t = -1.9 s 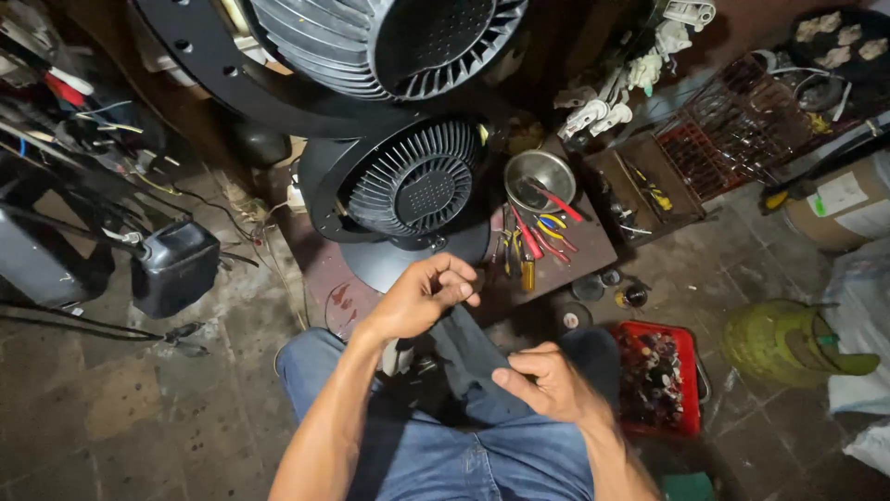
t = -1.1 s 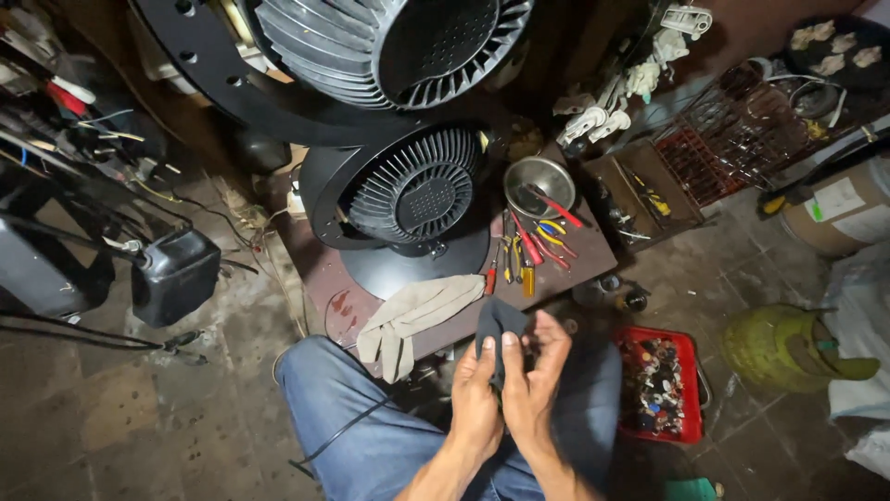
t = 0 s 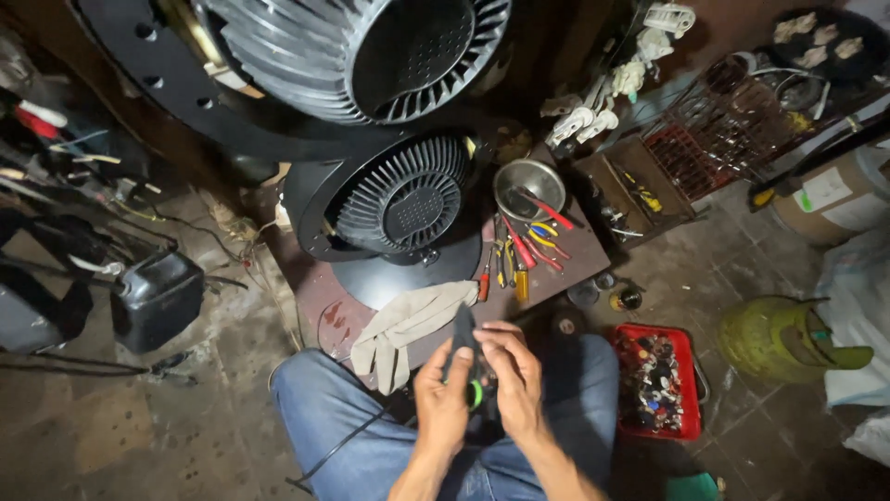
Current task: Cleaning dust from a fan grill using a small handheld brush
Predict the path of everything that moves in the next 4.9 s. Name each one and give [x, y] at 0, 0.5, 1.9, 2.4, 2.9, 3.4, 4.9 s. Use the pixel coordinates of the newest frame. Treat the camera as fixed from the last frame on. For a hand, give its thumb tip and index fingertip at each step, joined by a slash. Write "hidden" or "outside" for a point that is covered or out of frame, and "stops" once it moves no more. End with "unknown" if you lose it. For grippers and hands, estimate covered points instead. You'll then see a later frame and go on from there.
dark cloth wrapped around green-handled scissors: [464, 356] [420, 358] [458, 305] [445, 307] [436, 317] [425, 316] [373, 253]
red toothbrush: [548, 210] [536, 197] [511, 290] [510, 290] [534, 205] [527, 212] [527, 212]
left hand: [469, 357]/[473, 338] [415, 359]/[426, 351] [465, 310]/[471, 300] [445, 331]/[445, 288] [444, 324]/[441, 316] [417, 329]/[427, 313] [334, 237]/[317, 176]
right hand: [489, 351]/[474, 342] [553, 213]/[551, 214] [535, 305]/[529, 296] [536, 303]/[530, 297] [552, 221]/[546, 211] [431, 325]/[435, 301] [379, 266]/[380, 247]

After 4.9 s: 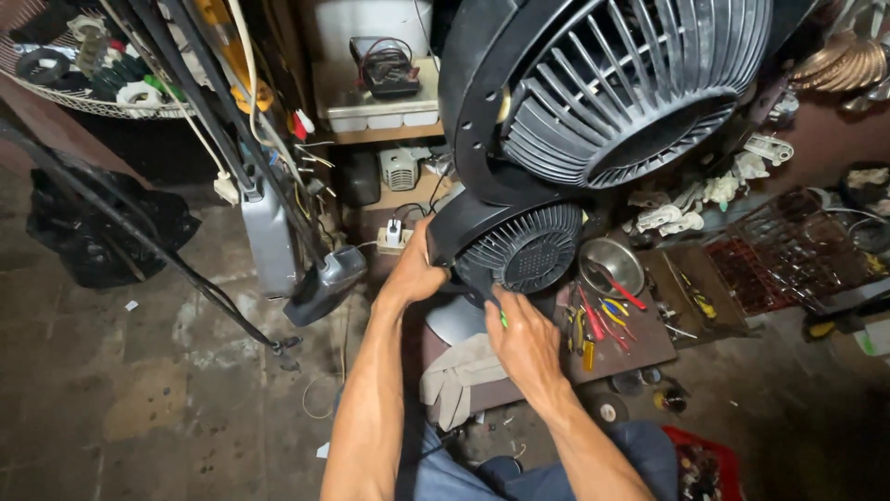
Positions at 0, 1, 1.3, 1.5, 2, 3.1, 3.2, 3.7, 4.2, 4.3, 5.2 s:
dark cloth wrapped around green-handled scissors: [487, 294] [541, 293] [500, 285] [481, 283] [542, 287] [554, 298] [553, 307] [521, 342] [490, 302] [487, 302] [504, 309]
left hand: [449, 272]/[445, 217] [448, 266]/[442, 222] [450, 264]/[443, 217] [450, 262]/[441, 219] [448, 270]/[443, 227] [466, 270]/[445, 220] [469, 259]/[440, 215] [481, 242]/[450, 204] [487, 242]/[455, 203] [485, 242]/[456, 204] [489, 249]/[464, 195]
right hand: [491, 306]/[493, 290] [538, 304]/[534, 292] [505, 301]/[502, 286] [477, 295]/[478, 278] [543, 298]/[545, 287] [562, 321]/[566, 305] [558, 329]/[564, 314] [519, 347]/[525, 335] [491, 297]/[493, 299] [491, 297]/[494, 298] [505, 315]/[508, 312]

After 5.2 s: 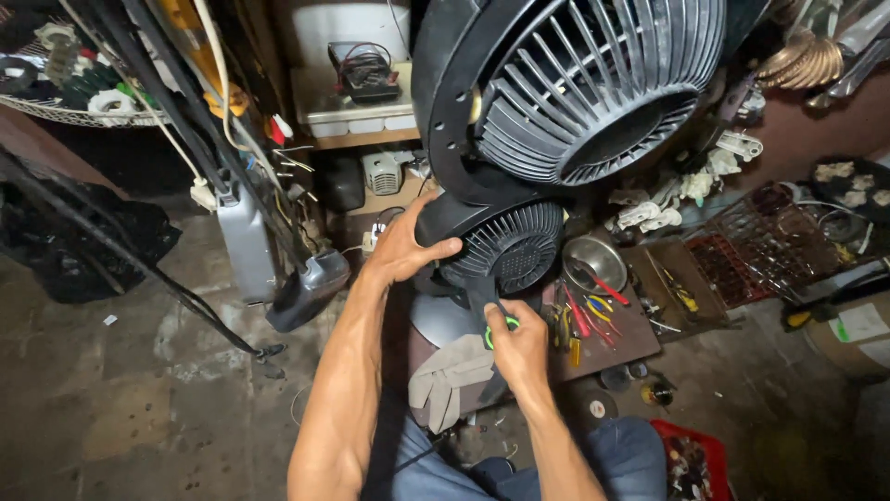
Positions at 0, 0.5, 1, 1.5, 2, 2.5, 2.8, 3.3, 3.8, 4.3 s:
dark cloth wrapped around green-handled scissors: [485, 305] [468, 290] [432, 281] [453, 291] [456, 296] [433, 293] [478, 308] [495, 306] [497, 321] [484, 309]
right hand: [487, 310]/[489, 307] [470, 292]/[476, 289] [428, 285]/[441, 281] [452, 303]/[458, 293] [454, 300]/[461, 293] [436, 292]/[449, 289] [481, 313]/[488, 306] [498, 311]/[503, 308] [502, 328]/[508, 322] [487, 313]/[493, 308]

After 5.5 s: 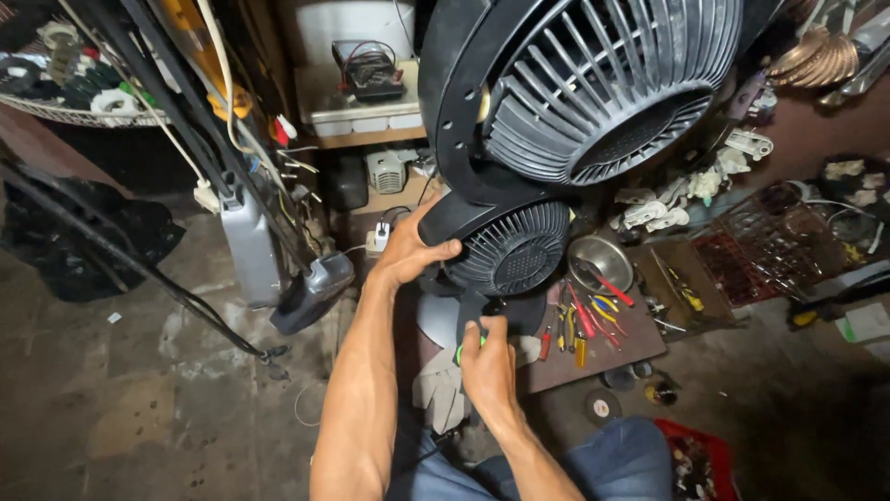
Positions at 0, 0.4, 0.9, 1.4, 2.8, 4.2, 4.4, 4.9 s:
dark cloth wrapped around green-handled scissors: [469, 320] [467, 318] [448, 308] [448, 297] [463, 316] [511, 324] [509, 327] [495, 313]
right hand: [474, 328]/[480, 323] [473, 326]/[480, 324] [454, 308]/[459, 305] [456, 297]/[464, 293] [460, 328]/[472, 321] [520, 334]/[526, 330] [517, 338]/[525, 333] [496, 324]/[500, 322]

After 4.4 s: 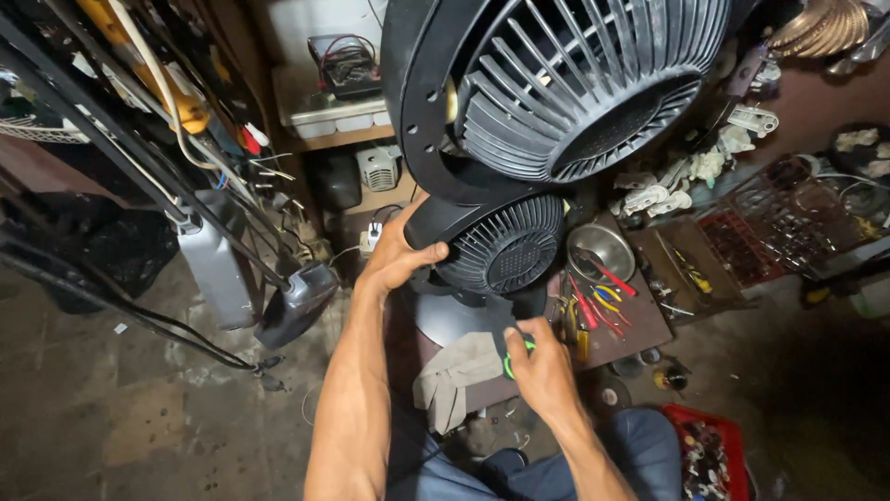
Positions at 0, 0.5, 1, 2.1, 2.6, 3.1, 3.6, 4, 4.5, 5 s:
dark cloth wrapped around green-handled scissors: [502, 327] [487, 313] [468, 319] [457, 294] [444, 305] [447, 300] [473, 332] [464, 295] [457, 314] [499, 353]
left hand: [450, 255]/[438, 195] [457, 251]/[435, 191] [458, 250]/[435, 194] [460, 252]/[435, 193] [455, 255]/[416, 200] [452, 251]/[421, 218] [453, 255]/[411, 213] [452, 250]/[418, 220] [456, 258]/[422, 229] [430, 276]/[427, 243]
right hand: [511, 339]/[519, 332] [489, 325]/[493, 322] [469, 327]/[474, 323] [460, 299]/[466, 296] [448, 311]/[460, 305] [449, 310]/[460, 305] [475, 345]/[487, 336] [466, 302]/[473, 298] [460, 325]/[467, 317] [503, 365]/[512, 354]

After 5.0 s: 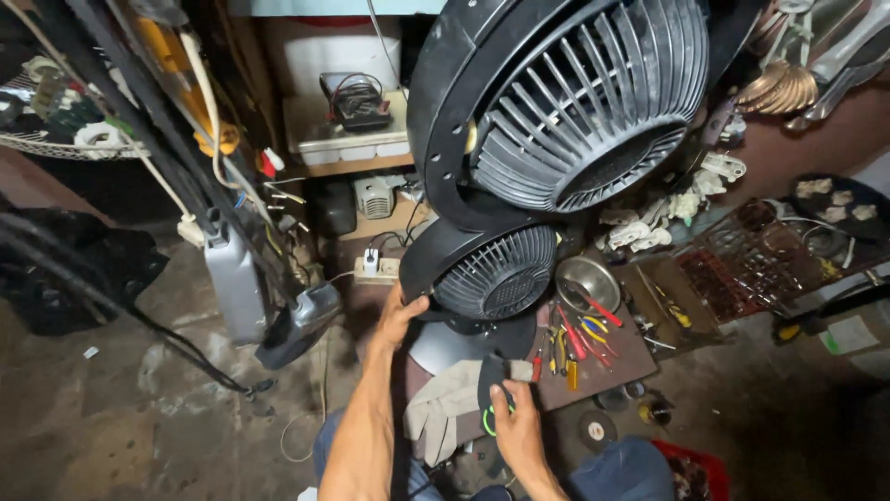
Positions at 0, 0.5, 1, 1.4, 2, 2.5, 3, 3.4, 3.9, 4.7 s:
dark cloth wrapped around green-handled scissors: [491, 384] [464, 358] [437, 333] [446, 343] [492, 342] [481, 332] [492, 328] [489, 326] [486, 323] [486, 341]
left hand: [427, 304]/[425, 272] [430, 303]/[427, 283] [433, 297]/[425, 296] [435, 296]/[425, 296] [436, 297]/[428, 294] stops
right hand: [495, 396]/[503, 386] [468, 365]/[476, 357] [443, 334]/[454, 332] [446, 353]/[453, 346] [496, 353]/[497, 347] [478, 336]/[484, 333] [486, 333]/[490, 329] [487, 328]/[492, 326] [488, 329]/[493, 326] [492, 353]/[499, 350]

